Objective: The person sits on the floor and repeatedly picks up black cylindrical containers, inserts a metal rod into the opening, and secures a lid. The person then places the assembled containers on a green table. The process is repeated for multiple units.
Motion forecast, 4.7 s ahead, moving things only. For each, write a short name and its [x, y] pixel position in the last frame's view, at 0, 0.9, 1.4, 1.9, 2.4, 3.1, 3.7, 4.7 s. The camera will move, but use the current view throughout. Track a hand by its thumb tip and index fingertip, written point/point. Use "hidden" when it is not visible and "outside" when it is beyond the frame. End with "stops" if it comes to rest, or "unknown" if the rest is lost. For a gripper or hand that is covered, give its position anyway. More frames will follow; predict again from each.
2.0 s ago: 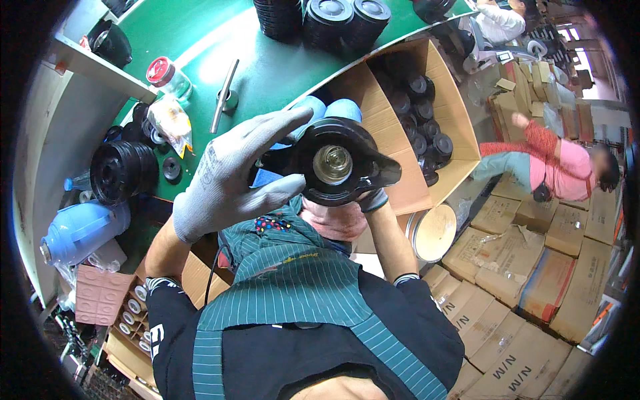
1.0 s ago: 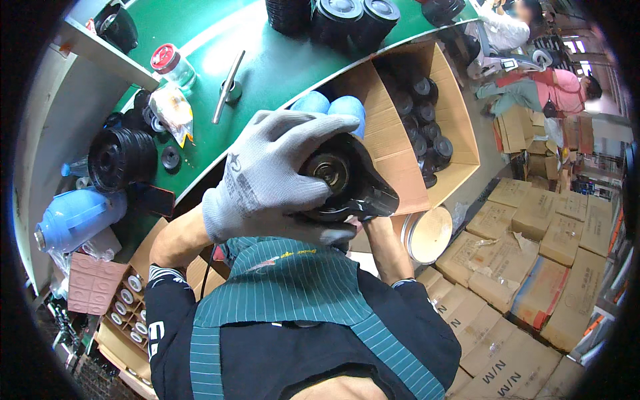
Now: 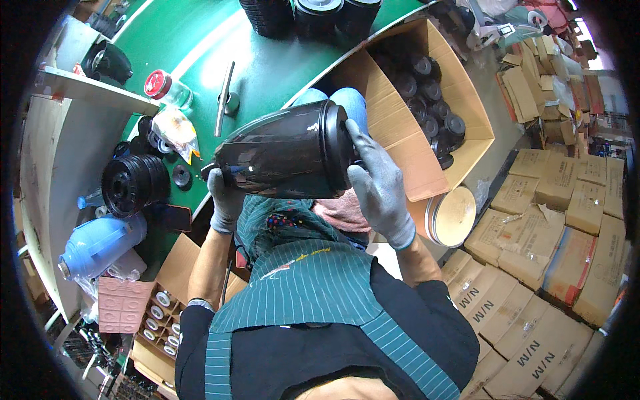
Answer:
black plastic thermos jug: [280, 153] [304, 203] [275, 173] [249, 156] [182, 188] [327, 245] [298, 250] [309, 250]
round black base lid: [338, 146] [296, 209] [274, 63] [287, 78] stops
silver glass thermos liner: hidden hidden [275, 175] [289, 168] [304, 162] [318, 152] [196, 224] hidden
left hand: [209, 174]/[230, 153] [286, 180]/[314, 179] [238, 167]/[256, 151] [236, 182]/[209, 167] [134, 248]/[115, 228] [304, 205]/[273, 174] [195, 267]/[190, 252] [234, 373]/[239, 377]
right hand: [346, 170]/[355, 124] [308, 286]/[268, 282] [263, 73]/[266, 47] [307, 119]/[269, 128] [330, 142]/[295, 138] [338, 147]/[332, 121] [305, 130]/[282, 131] [312, 136]/[294, 137]

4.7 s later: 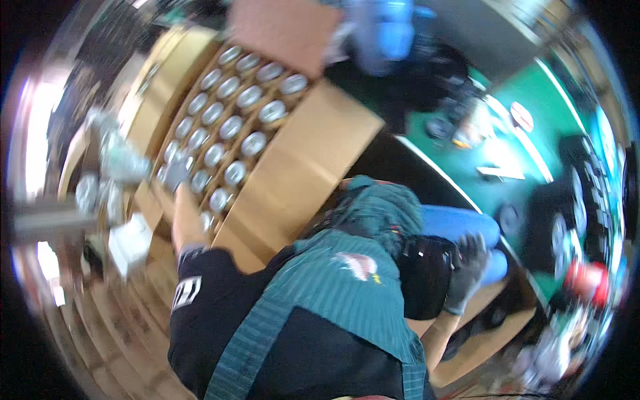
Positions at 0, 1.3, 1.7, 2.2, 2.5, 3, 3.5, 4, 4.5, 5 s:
black plastic thermos jug: [425, 275] [426, 104] [239, 86] [262, 78] stops
round black base lid: [509, 219] [509, 219] [511, 214] [522, 206] [522, 205] [518, 204] [537, 209] [537, 209] [537, 209] [528, 207]
black plastic thermos jug: hidden hidden hidden [530, 48] [530, 48] [525, 49] [588, 161] [509, 234] [475, 196] [457, 185]
left hand: [195, 156]/[189, 160] [367, 111]/[364, 92] [266, 117]/[243, 117] [440, 143]/[449, 129] [558, 120]/[561, 108] [523, 46]/[529, 43] [564, 144]/[575, 148] [481, 163]/[504, 154] [452, 182]/[468, 171] [453, 186]/[466, 179]
right hand: [487, 254]/[482, 237] [510, 257]/[517, 252] [494, 219]/[522, 214] [505, 204]/[530, 206] [506, 204]/[530, 205] [504, 202]/[527, 203] [529, 211]/[561, 220] [484, 262]/[503, 266] [482, 241]/[493, 229] [508, 199]/[530, 198]

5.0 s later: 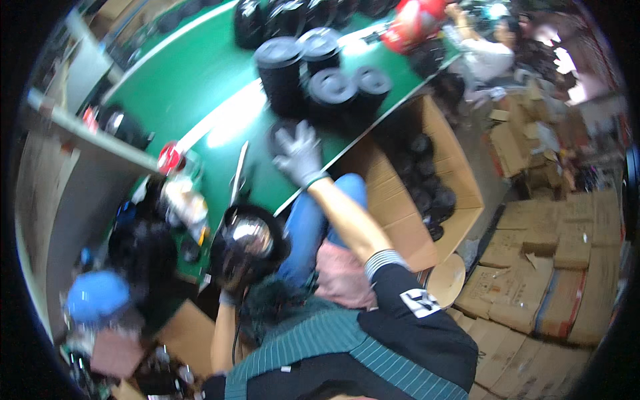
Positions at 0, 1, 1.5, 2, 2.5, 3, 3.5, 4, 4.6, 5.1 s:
round black base lid: [289, 139] [322, 258] [335, 251] [322, 252] [342, 265] [347, 285] [359, 281] [364, 257] [353, 272] [353, 272]
black plastic thermos jug: [247, 246] [274, 252] [282, 264] [265, 258] [280, 262] [289, 272] [295, 266] [350, 265] [329, 279] [329, 279]
metal T-handle socket wrench: [240, 178] [240, 178] [240, 178] [240, 178] [240, 178] [240, 178] [240, 178] [240, 178] [339, 246] [342, 251]
left hand: [248, 250]/[243, 229] [236, 253]/[247, 238] [238, 274]/[244, 256] [235, 262]/[234, 246] [244, 259]/[247, 241] [254, 261]/[254, 241] [261, 264]/[259, 242] [281, 238]/[283, 215] [326, 265]/[335, 237] [359, 286]/[350, 241]
right hand: [276, 163]/[281, 132] [330, 283]/[320, 247] [340, 237]/[327, 212] [354, 253]/[337, 238] [341, 259]/[336, 216] [358, 281]/[343, 222] [368, 264]/[352, 222] [358, 261]/[353, 227] [384, 215]/[358, 202] [344, 205]/[323, 203]

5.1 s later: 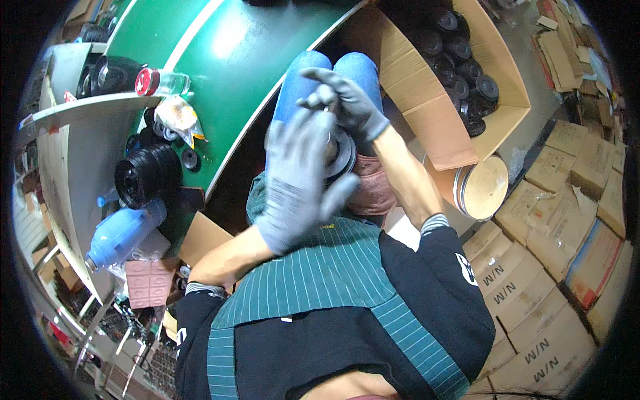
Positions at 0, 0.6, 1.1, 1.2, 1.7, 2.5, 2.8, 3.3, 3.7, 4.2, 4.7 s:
round black base lid: [335, 155] [313, 158] [316, 155] [310, 148] [325, 152] hidden hidden hidden hidden hidden hidden
black plastic thermos jug: [335, 170] [335, 170] [335, 170] [335, 170] [328, 168] [153, 9] outside hidden hidden hidden hidden
metal T-handle socket wrench: [329, 130] [320, 134] [331, 147] [326, 137] [238, 65] stops
left hand: [347, 176]/[324, 112] [334, 92]/[356, 86] [409, 123]/[396, 127] [400, 90]/[375, 107] [238, 75]/[247, 88] [165, 28]/[141, 24] outside [150, 119]/[157, 106] [195, 194]/[184, 208] [184, 179]/[177, 200] [195, 185]/[180, 198]
right hand: [330, 74]/[303, 75] [341, 229]/[360, 220] [279, 239]/[291, 224] [282, 241]/[285, 221] [328, 198]/[339, 136] [373, 70]/[333, 75] [382, 77]/[340, 73] [387, 68]/[344, 65] [377, 62]/[336, 61] [359, 73]/[321, 70] [377, 69]/[337, 65]

